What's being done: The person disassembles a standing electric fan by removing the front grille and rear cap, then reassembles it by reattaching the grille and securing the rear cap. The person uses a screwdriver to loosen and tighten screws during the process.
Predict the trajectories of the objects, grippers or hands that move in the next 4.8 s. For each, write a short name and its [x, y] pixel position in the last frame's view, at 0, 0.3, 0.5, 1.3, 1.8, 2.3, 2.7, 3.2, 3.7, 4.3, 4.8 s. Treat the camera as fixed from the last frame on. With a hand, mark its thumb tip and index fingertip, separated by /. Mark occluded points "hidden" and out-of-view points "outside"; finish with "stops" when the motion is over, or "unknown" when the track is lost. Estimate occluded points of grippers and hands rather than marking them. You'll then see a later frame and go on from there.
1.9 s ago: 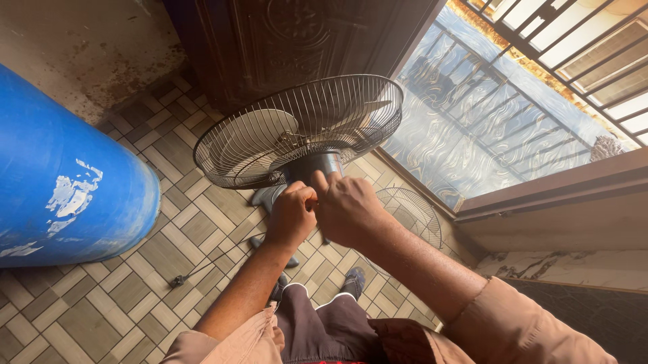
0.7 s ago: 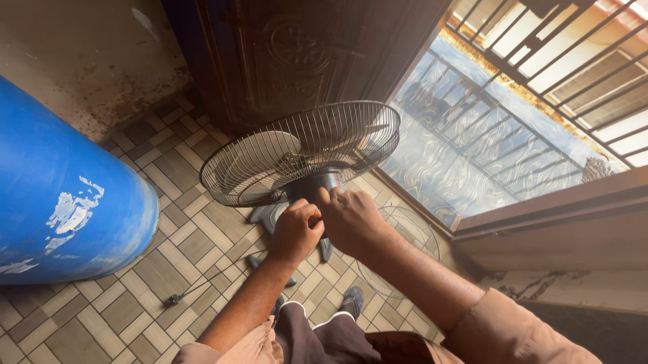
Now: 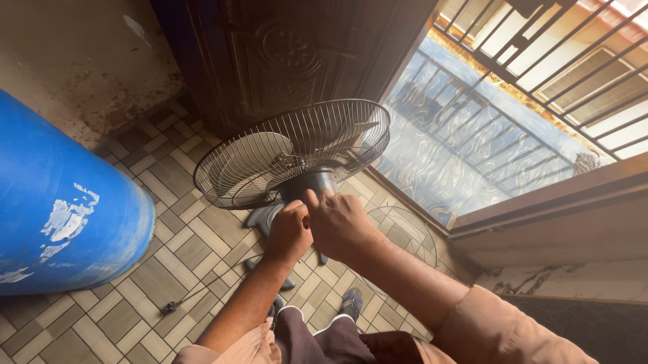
right hand: [324, 222]/[324, 206] [323, 216]/[324, 207] [324, 217]/[326, 215] [312, 211]/[329, 211] [327, 221]/[328, 216] [326, 225]/[323, 212] [321, 220]/[332, 220] [331, 220]/[325, 209] [325, 222]/[331, 212] [321, 216]/[332, 213] [330, 220]/[327, 205]

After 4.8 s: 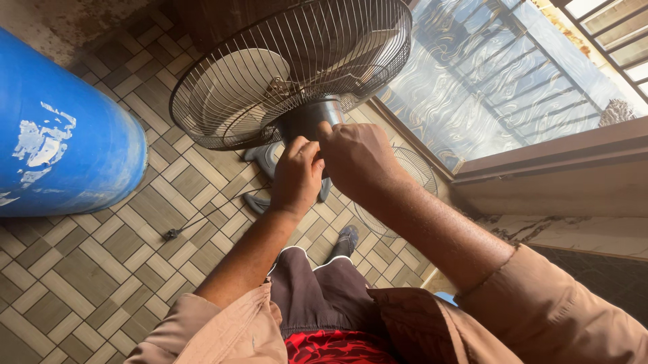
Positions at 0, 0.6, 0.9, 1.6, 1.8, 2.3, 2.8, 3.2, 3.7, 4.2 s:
left hand: [322, 161]/[318, 151] [326, 162]/[321, 148] [323, 163]/[321, 150] [331, 156]/[327, 143] [335, 163]/[331, 149] [331, 163]/[327, 156] [331, 164]/[332, 150] [329, 162]/[330, 151] [330, 156]/[327, 155] [335, 156]/[327, 147]
right hand: [335, 158]/[333, 139] [336, 154]/[341, 148] [339, 159]/[340, 142] [342, 147]/[359, 142] [343, 154]/[349, 145] [347, 157]/[343, 149] [337, 155]/[347, 158] [340, 157]/[348, 140] [342, 157]/[348, 150] [350, 137]/[371, 149]

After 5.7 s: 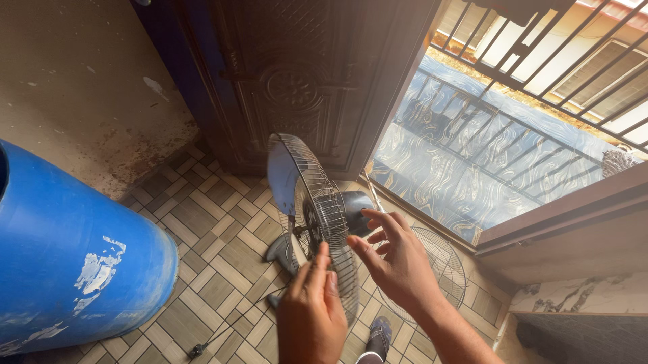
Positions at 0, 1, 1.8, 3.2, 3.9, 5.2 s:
black standing electric fan: [322, 220] [340, 222] [298, 247] stops
round wire front fan grille: [425, 275] [425, 275] [425, 275] [425, 275] [425, 275] [404, 259]
slim clear-handled screwdriver: [375, 196] [407, 169] [597, 322] outside hidden hidden
left hand: [333, 278]/[323, 246] [341, 242]/[319, 212] [557, 328]/[556, 327] outside [485, 288]/[481, 269] [380, 267]/[376, 263]
right hand: [351, 239]/[364, 212] [411, 203]/[403, 185] [591, 318]/[578, 316] outside [502, 296]/[515, 290] [427, 308]/[432, 300]

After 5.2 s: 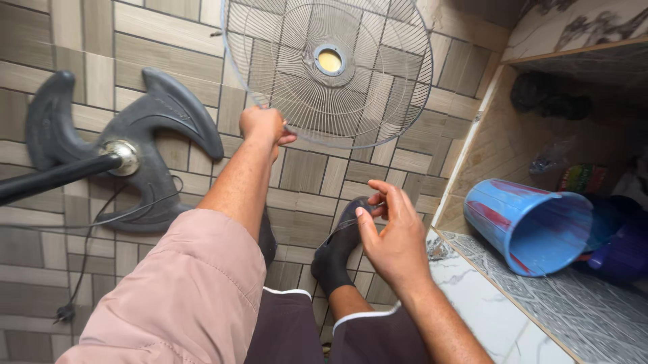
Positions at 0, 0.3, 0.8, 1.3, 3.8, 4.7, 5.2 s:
round wire front fan grille: [328, 62] [334, 74] hidden hidden hidden hidden hidden
left hand: [278, 114]/[272, 106] [284, 93]/[285, 114] unknown
right hand: [361, 212]/[371, 184] [435, 213]/[461, 174] unknown

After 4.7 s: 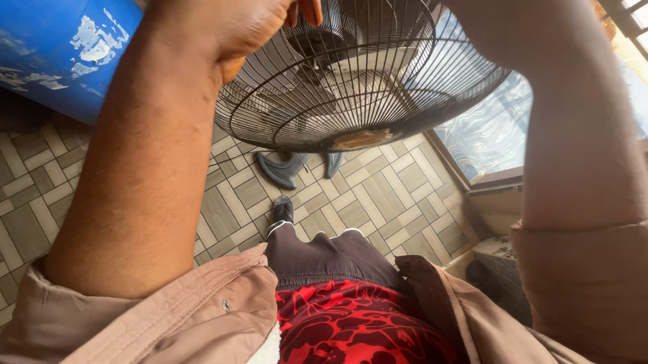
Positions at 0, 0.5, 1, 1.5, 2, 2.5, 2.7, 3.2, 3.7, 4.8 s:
black standing electric fan: [339, 51] [325, 47] [316, 55] [313, 58] [315, 58] [310, 51] [308, 50] [307, 52] stops
round wire front fan grille: [359, 96] [326, 97] [326, 102] [322, 103] [320, 97] [314, 85] [312, 82] [311, 68] [309, 71] [320, 71]
right hand: outside [414, 2]/[416, 7] outside outside outside outside outside outside outside [429, 24]/[440, 1]

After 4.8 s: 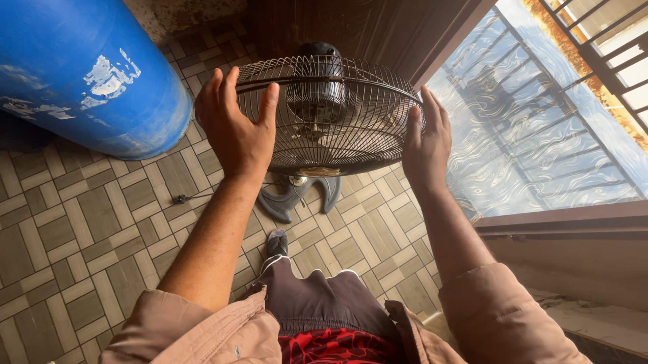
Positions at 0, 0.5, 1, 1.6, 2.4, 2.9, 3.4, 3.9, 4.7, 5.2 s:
black standing electric fan: [316, 106] [321, 103] [328, 101] [318, 97] [320, 114] [332, 116] [328, 114] [325, 117] [318, 110] [323, 89]
round wire front fan grille: [320, 136] [323, 135] [328, 137] [320, 134] [326, 144] [335, 146] [333, 144] [329, 148] [325, 141] [325, 125]
left hand: [277, 87]/[234, 68] [274, 98]/[229, 68] [276, 110]/[227, 77] [254, 131]/[210, 98] [220, 130]/[213, 126] [222, 132]/[234, 135] [218, 127]/[226, 132] [213, 130]/[222, 134] [226, 130]/[214, 120] [219, 126]/[215, 122]
right hand: [414, 107]/[425, 88] [419, 125]/[434, 108] [420, 130]/[437, 113] [283, 170]/[272, 85] [261, 160]/[222, 97] [262, 135]/[231, 104] [259, 138]/[230, 107] [259, 141]/[227, 110] [247, 154]/[206, 102] [257, 146]/[227, 74]

